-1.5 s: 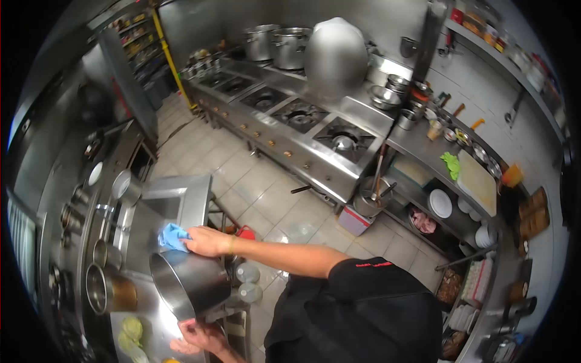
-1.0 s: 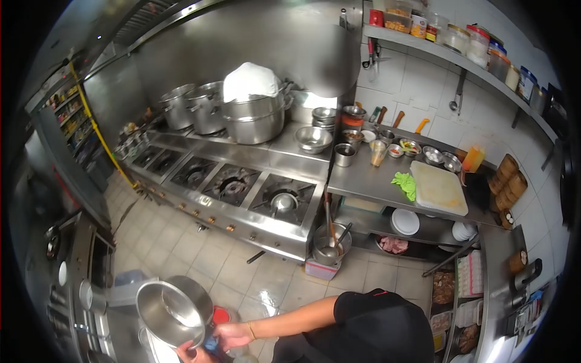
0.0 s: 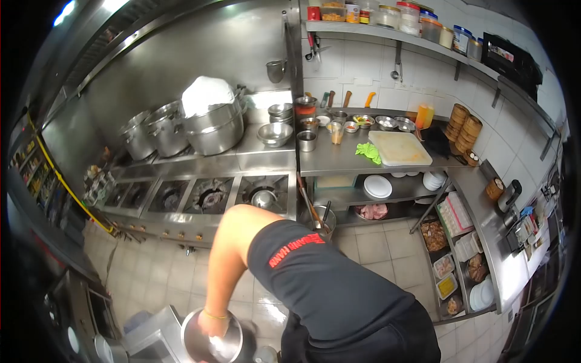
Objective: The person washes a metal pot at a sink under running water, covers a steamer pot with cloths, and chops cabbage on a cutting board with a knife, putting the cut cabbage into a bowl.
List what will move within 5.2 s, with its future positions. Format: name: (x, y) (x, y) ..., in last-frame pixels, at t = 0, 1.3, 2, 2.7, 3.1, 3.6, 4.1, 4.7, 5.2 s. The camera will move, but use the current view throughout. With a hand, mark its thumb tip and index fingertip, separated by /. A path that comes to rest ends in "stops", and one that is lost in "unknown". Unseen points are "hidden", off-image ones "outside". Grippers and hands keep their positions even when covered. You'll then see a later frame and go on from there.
stainless steel pot: (212, 338) outside outside stops
left hand: (218, 362)/(210, 361) outside outside outside outside outside outside outside outside
right hand: (230, 325)/(223, 324) outside outside outside outside outside outside outside outside

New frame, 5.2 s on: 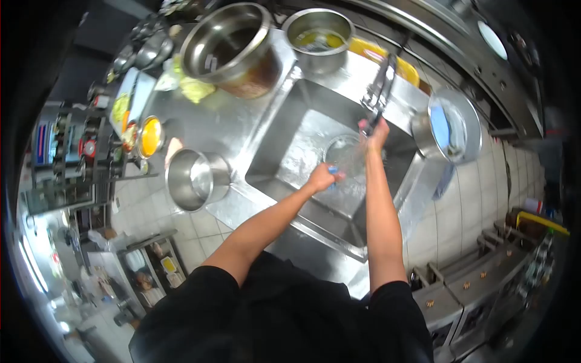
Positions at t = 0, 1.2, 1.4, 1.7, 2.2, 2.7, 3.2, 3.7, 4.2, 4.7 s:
blue cloth: (333, 172) (341, 191) (341, 199) (347, 201) (343, 203) (338, 205) (332, 208) outside outside outside
left hand: (343, 176)/(334, 176) (329, 168)/(333, 166) (338, 171)/(339, 166) (350, 188)/(350, 186) (359, 156)/(362, 159) (349, 183)/(351, 187) (335, 181)/(343, 187) outside outside outside
right hand: (376, 113)/(371, 112) (352, 182)/(353, 182) (352, 184)/(351, 179) (347, 186)/(348, 175) (334, 197)/(339, 209) (315, 219)/(320, 214) (343, 241)/(340, 239) (326, 362)/(343, 360) outside outside

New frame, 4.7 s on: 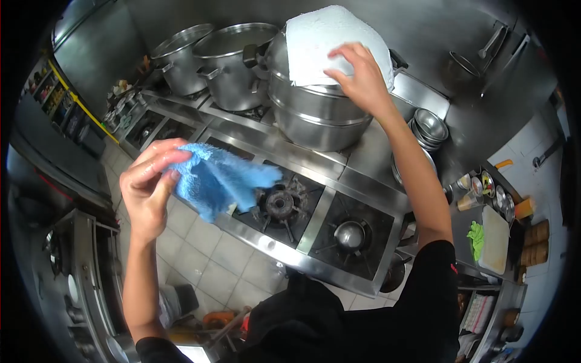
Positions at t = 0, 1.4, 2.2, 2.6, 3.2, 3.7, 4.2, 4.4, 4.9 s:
blue cloth: (218, 180) (251, 36) (294, 5) (294, 5) (294, 5) (294, 5) hidden hidden hidden
white towel: (329, 45) (360, 105) (394, 59) (359, 43) (312, 61) (337, 35) stops
left hand: (177, 176)/(188, 158) (227, 5)/outside (386, 24)/outside outside outside (306, 41)/(318, 26) (393, 326)/(400, 317) outside outside
right hand: (331, 70)/(337, 57) (336, 28)/(348, 36) outside (405, 31)/outside (397, 20)/(395, 13) (367, 115)/(375, 94) outside outside outside

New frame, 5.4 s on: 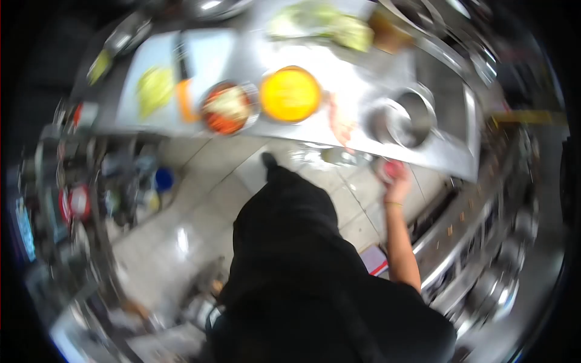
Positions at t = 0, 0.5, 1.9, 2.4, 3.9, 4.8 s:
stainless steel pot: (402, 118) (408, 80) (115, 176) (174, 299) (194, 358) (182, 350)
left hand: (202, 267)/(202, 261) (176, 193)/(181, 186) (110, 210)/(113, 210) (173, 314)/(171, 307) outside (169, 347)/(181, 354)
right hand: (398, 169)/(391, 163) (427, 113)/(429, 115) (99, 113)/(95, 110) (102, 312)/(101, 309) outside outside

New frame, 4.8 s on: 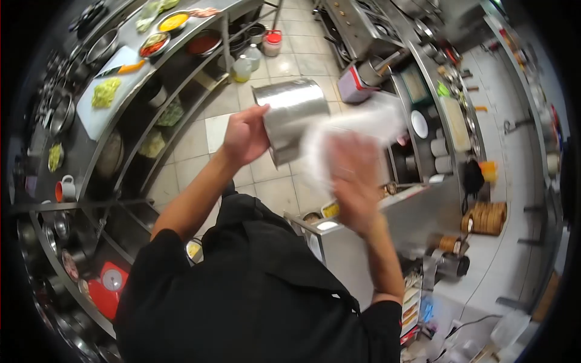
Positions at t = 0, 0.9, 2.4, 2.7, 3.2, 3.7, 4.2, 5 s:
stainless steel pot: (290, 118) (116, 73) (74, 148) (73, 147) (73, 145) (75, 147) (70, 149) (70, 149)
white paper towel: (350, 136) (153, 93) (67, 153) (75, 139) (58, 95) hidden hidden hidden
left hand: (261, 105)/(286, 103) (129, 72)/(123, 70) (61, 158)/(63, 162) (61, 157)/(63, 162) (61, 155)/(63, 162) (63, 159)/(65, 169) (59, 170)/(60, 172) (96, 86)/(93, 82)
right hand: (338, 183)/(338, 174) (147, 86)/(139, 92) (73, 161)/(74, 165) (79, 138)/(81, 137) (88, 144)/(90, 143) (96, 148)/(97, 146) unknown

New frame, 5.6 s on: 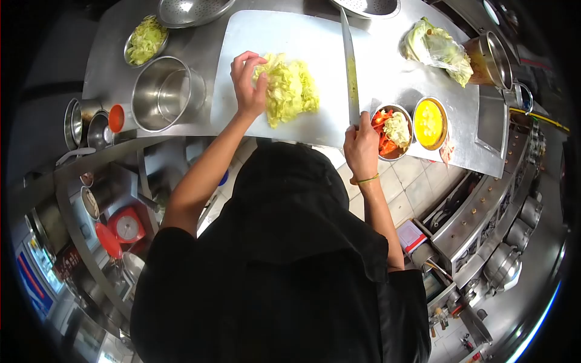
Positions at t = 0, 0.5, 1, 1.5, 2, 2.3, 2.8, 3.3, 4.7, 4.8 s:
orange-handled chef's knife: (352, 82) (304, 95) (296, 77) (302, 97) (294, 78) (305, 81) (293, 77) (295, 89) (286, 74) (291, 91)
left hand: (274, 75)/(274, 68) (288, 81)/(292, 78) (286, 80)/(290, 76) (284, 79)/(288, 73) (284, 80)/(287, 75) (273, 78)/(276, 72) (282, 82)/(288, 78) (280, 80)/(285, 75) (277, 78)/(282, 75) (276, 78)/(281, 74)
right hand: (350, 128)/(356, 125) (317, 140)/(318, 128) (313, 128)/(313, 115) (314, 141)/(316, 127) (304, 128)/(307, 117) (313, 131)/(318, 122) (305, 127)/(309, 113) (306, 139)/(309, 124) (298, 119)/(301, 109) (304, 140)/(307, 126)

